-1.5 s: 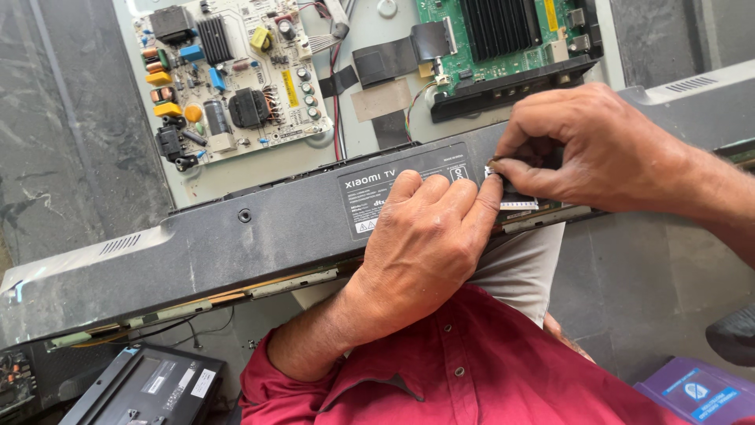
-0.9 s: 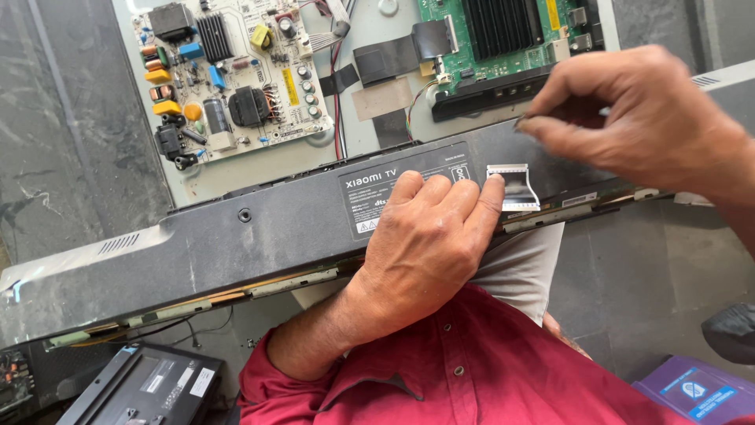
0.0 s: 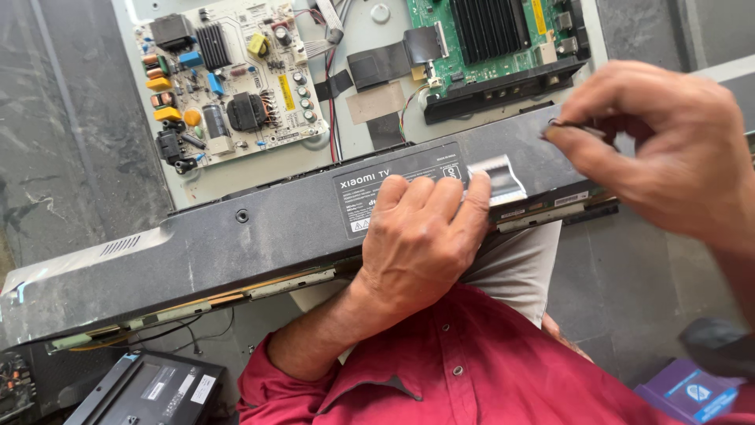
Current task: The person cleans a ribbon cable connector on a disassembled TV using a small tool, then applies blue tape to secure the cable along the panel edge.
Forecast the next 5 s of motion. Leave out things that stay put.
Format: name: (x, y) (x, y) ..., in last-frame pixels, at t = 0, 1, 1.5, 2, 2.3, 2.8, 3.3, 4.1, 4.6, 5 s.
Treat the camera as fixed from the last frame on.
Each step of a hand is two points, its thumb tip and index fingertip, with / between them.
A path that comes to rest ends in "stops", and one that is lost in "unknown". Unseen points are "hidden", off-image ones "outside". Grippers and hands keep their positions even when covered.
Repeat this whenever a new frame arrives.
short flat ribbon cable with blue ends: (498, 181) (514, 229) (505, 205) (504, 200) (500, 198) stops
small thin scraping tool: (557, 125) (498, 193) (528, 161) (526, 166) (516, 168) (511, 170) stops
left hand: (483, 213)/(482, 175) (504, 254)/(520, 213) (496, 241)/(503, 210) (496, 234)/(508, 206) (495, 230)/(506, 204) stops
right hand: (556, 142)/(561, 133) (514, 176)/(509, 177) (540, 163)/(538, 152) (539, 178)/(537, 162) (531, 175)/(533, 163) (523, 178)/(528, 165) (520, 175)/(527, 163) stops

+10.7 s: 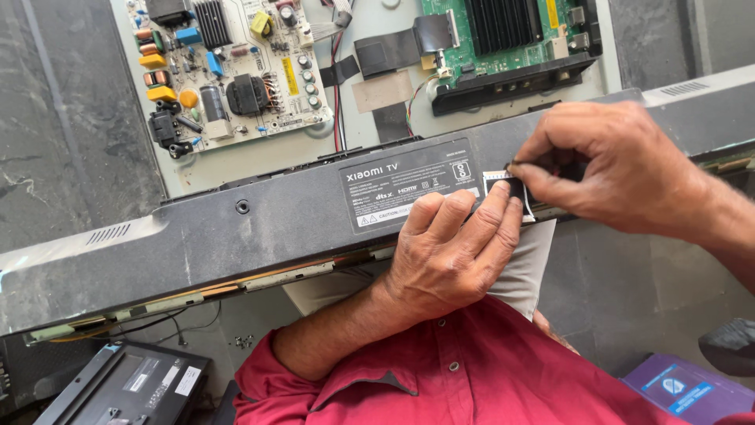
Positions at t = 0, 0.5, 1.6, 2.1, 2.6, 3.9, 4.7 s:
small thin scraping tool: (510, 164) (509, 164) (506, 162) (504, 163) (502, 162) (497, 165) (495, 167)

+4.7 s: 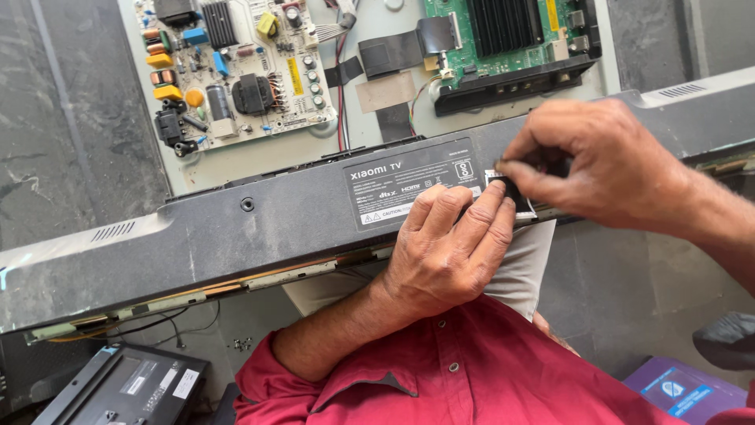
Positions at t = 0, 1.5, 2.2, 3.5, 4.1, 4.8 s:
small thin scraping tool: (498, 164) (494, 165) (493, 160) (498, 161) (514, 150) (527, 158)
right hand: (513, 167)/(520, 157) (506, 171)/(513, 161) (505, 168)/(512, 156) (511, 166)/(516, 153) (523, 163)/(529, 150) (539, 167)/(545, 156)

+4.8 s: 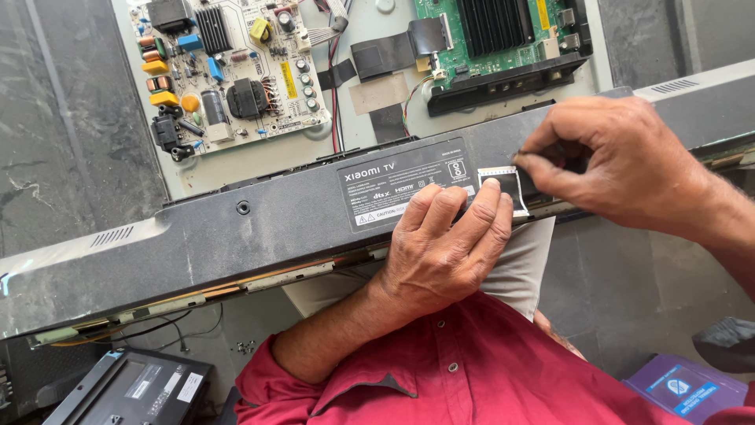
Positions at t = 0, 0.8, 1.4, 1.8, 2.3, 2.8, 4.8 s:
short flat ribbon cable with blue ends: (505, 190) (508, 197) (508, 198) (525, 209) (523, 201) (525, 198) outside
small thin scraping tool: (518, 156) (502, 155) (520, 106) (451, 127) (599, 6) (713, 63) hidden
long dark Xiaomi TV speaker cover: (407, 191) (407, 191) (407, 191) (407, 191) (407, 191) (407, 191) (407, 158)
left hand: (493, 225)/(503, 192) (496, 233)/(505, 198) (497, 232)/(508, 198) (494, 228)/(507, 201) (502, 226)/(511, 209) (499, 237)/(511, 214) outside
right hand: (529, 165)/(536, 153) (510, 166)/(515, 154) (526, 125)/(523, 120) (468, 117)/(460, 126) outside/(610, 6) (733, 93)/(728, 88) unknown

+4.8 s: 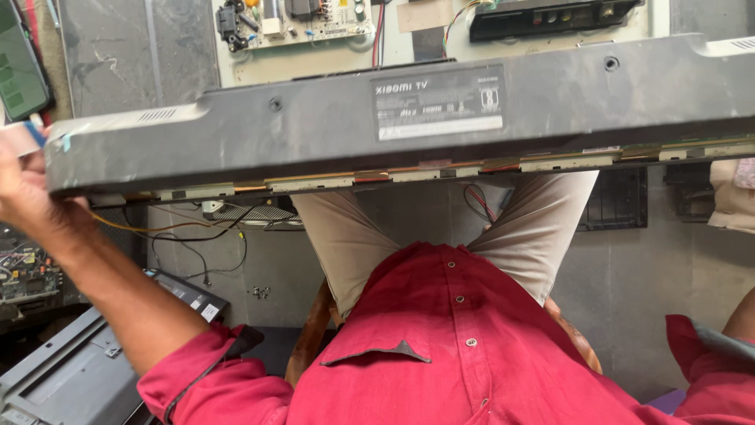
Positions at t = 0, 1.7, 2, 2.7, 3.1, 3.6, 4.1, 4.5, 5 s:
short flat ribbon cable with blue ends: (18, 139) hidden hidden (440, 222) (466, 225) (487, 189) (472, 186) (471, 188) (463, 190)
long dark Xiaomi TV speaker cover: (440, 116) (450, 118) (442, 117) (408, 153) stops

